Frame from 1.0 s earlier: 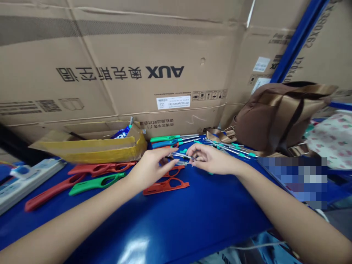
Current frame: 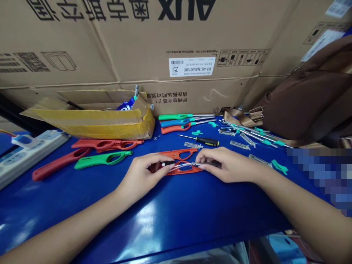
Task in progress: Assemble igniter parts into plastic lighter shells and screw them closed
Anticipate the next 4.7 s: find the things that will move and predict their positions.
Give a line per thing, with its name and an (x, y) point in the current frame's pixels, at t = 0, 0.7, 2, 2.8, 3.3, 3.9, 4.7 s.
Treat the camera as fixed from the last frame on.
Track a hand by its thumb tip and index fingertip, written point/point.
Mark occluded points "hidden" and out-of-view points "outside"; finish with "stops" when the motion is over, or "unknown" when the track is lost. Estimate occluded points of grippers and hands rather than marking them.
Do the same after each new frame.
metal nozzle tube with igniter wires: (197, 164) (198, 170) (202, 169) (203, 170) (200, 170) (196, 170) (193, 172)
left hand: (172, 165)/(174, 162) (172, 169)/(177, 167) (173, 171)/(177, 171) (174, 171)/(176, 170) (177, 174)/(181, 172) (178, 178)/(184, 172) (178, 180)/(185, 170)
right hand: (200, 166)/(198, 168) (204, 169)/(200, 173) (209, 167)/(211, 172) (218, 170)/(212, 178) (192, 170)/(187, 169) (189, 171)/(183, 170) (192, 168)/(186, 172)

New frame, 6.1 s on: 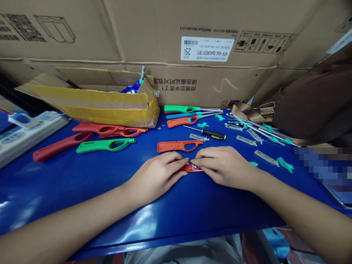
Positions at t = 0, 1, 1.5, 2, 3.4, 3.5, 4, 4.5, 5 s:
metal nozzle tube with igniter wires: (197, 167) (208, 164) stops
left hand: (185, 172)/(191, 163) (178, 169)/(186, 159) (183, 171)/(190, 170) (181, 171)/(189, 167) (183, 170)/(192, 167) stops
right hand: (201, 165)/(194, 167) (208, 168)/(204, 172) (200, 165)/(198, 167) (198, 162)/(200, 165) (198, 162)/(199, 166) (198, 162)/(198, 166) (200, 163)/(198, 166) (202, 165)/(199, 166) (204, 165)/(198, 167)

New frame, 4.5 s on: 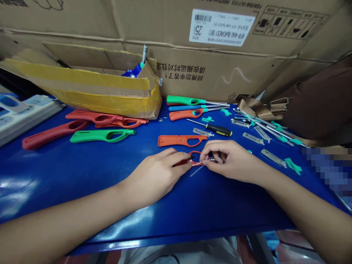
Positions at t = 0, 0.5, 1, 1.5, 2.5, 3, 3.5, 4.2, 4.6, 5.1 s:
red lighter shell half: (184, 161) (185, 160) (186, 160) (190, 158) (193, 158) (192, 157) (193, 158) (184, 162) (178, 163) (181, 162)
metal nozzle tube with igniter wires: (211, 159) (211, 159) (213, 161) (216, 158) (230, 157) (231, 157) (232, 157) (222, 160) (212, 162) (209, 161)
teal plastic trigger: (225, 112) (225, 112) (225, 112) (225, 112) (225, 112) (225, 112) (233, 123) (207, 146) (194, 159) (198, 155)
left hand: (185, 170)/(193, 166) (186, 169)/(193, 164) (185, 169)/(193, 165) (186, 169)/(194, 163) (181, 167)/(195, 160) (184, 168)/(197, 161) (184, 170)/(197, 163) (191, 167)/(197, 157) (189, 163)/(189, 165) (186, 166)/(190, 158)
right hand: (206, 162)/(202, 163) (208, 162)/(201, 164) (208, 163)/(202, 167) (212, 143)/(203, 138) (251, 133)/(247, 128) (241, 117)/(235, 112) (233, 124)/(228, 122) (211, 141)/(210, 139) (196, 164)/(194, 161) (208, 157)/(205, 159)

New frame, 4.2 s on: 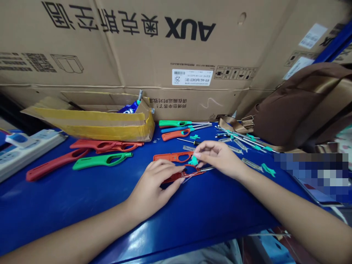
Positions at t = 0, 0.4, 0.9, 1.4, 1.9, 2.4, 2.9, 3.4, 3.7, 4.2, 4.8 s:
red lighter shell half: (176, 176) (171, 177) (175, 177) (176, 177) (175, 178) (174, 179) (174, 179) (175, 179) (176, 178) (184, 171) (188, 173)
metal nozzle tube with igniter wires: (206, 170) (199, 173) (197, 173) (197, 174) (194, 175) (194, 176) (194, 176) hidden hidden hidden (202, 170)
teal plastic trigger: (194, 160) (184, 172) (188, 169) (189, 172) (187, 173) (186, 173) (185, 173) (185, 174) (188, 176) stops
left hand: (182, 180)/(187, 170) (180, 177)/(180, 179) (179, 180)/(181, 172) (178, 181)/(182, 173) (178, 183)/(182, 174) (178, 183)/(182, 175) (178, 183)/(182, 174) (177, 183)/(184, 169) (175, 185)/(187, 175) (176, 187)/(189, 175) (178, 187)/(188, 178)
right hand: (194, 155)/(195, 154) (185, 175)/(185, 174) (196, 170)/(195, 172) (202, 170)/(197, 175) (196, 172)/(195, 177) (197, 173)/(195, 179) (198, 173)/(195, 178) (199, 176)/(193, 178) (195, 181)/(194, 181) (196, 181)/(194, 182) (200, 157)/(198, 159)

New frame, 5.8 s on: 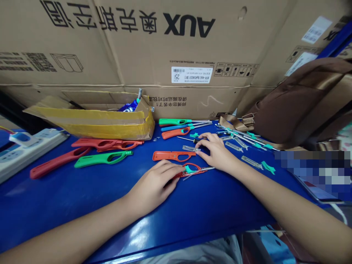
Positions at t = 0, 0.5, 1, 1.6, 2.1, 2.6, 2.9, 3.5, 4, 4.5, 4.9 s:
red lighter shell half: (184, 172) (175, 173) stops
clear plastic gas tank: (190, 148) (180, 164) (177, 162) (175, 169) stops
left hand: (179, 178)/(188, 171) (179, 172)/(183, 156) (175, 165)/(182, 160) (178, 165)/(178, 170) (178, 166)/(179, 171) (177, 167)/(179, 172) (177, 167)/(180, 172) (177, 167)/(180, 173) (177, 167)/(180, 171) (178, 167)/(180, 174) (178, 167)/(181, 174)
right hand: (197, 151)/(196, 150) (190, 166)/(186, 164) (190, 169)/(189, 165) (190, 167)/(187, 168) (189, 168)/(190, 170) (189, 167)/(190, 171) (188, 168)/(189, 171) stops

